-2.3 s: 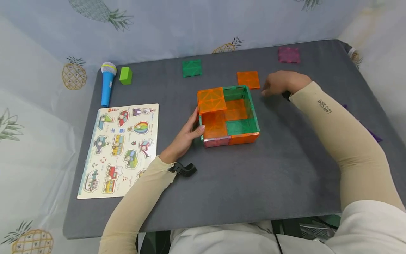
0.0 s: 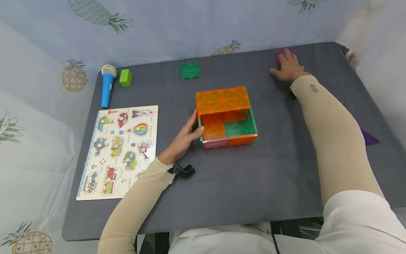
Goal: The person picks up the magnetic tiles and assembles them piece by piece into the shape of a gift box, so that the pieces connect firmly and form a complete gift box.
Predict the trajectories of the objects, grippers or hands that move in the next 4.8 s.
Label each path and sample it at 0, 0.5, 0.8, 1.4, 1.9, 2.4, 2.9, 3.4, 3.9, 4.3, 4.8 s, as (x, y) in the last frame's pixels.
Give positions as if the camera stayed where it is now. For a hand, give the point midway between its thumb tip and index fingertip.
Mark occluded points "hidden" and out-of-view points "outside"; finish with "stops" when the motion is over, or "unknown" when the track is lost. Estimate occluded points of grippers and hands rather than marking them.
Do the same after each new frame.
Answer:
pink square magnetic tile: (286, 56) (274, 91) (275, 90) (232, 108) (213, 127) stops
green square magnetic tile: (190, 71) (190, 71) (190, 71) (190, 71) (190, 71) (190, 71) (190, 71) (190, 71) (193, 70) (228, 77) (241, 82)
right hand: (277, 59) (267, 100) (274, 88) (234, 110) (215, 130) (211, 130) (212, 99) (209, 76) (208, 78) (243, 85) (241, 84)

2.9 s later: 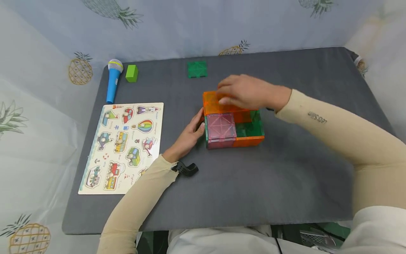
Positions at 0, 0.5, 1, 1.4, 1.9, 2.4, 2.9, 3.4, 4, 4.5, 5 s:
green square magnetic tile: (197, 69) (197, 69) (201, 69) (236, 77) (249, 83) (260, 79) (248, 124) stops
purple triangular magnetic tile: (345, 120) (345, 120) (345, 120) (345, 120) (345, 120) (345, 120) (345, 120) (345, 120) (345, 120) (343, 119) (313, 102)
right hand: (220, 99) (216, 75) (215, 78) (251, 86) (249, 85) (261, 86) (250, 131) (252, 129) (276, 116) (346, 118) (317, 98)

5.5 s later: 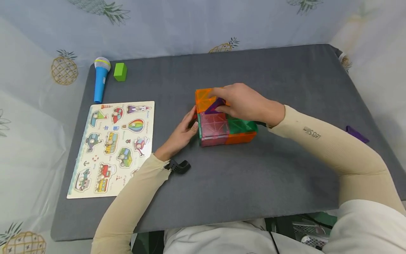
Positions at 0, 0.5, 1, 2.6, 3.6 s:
purple triangular magnetic tile: (356, 135) (356, 135) hidden hidden (243, 103)
right hand: (214, 105) (209, 99) (328, 106) unknown

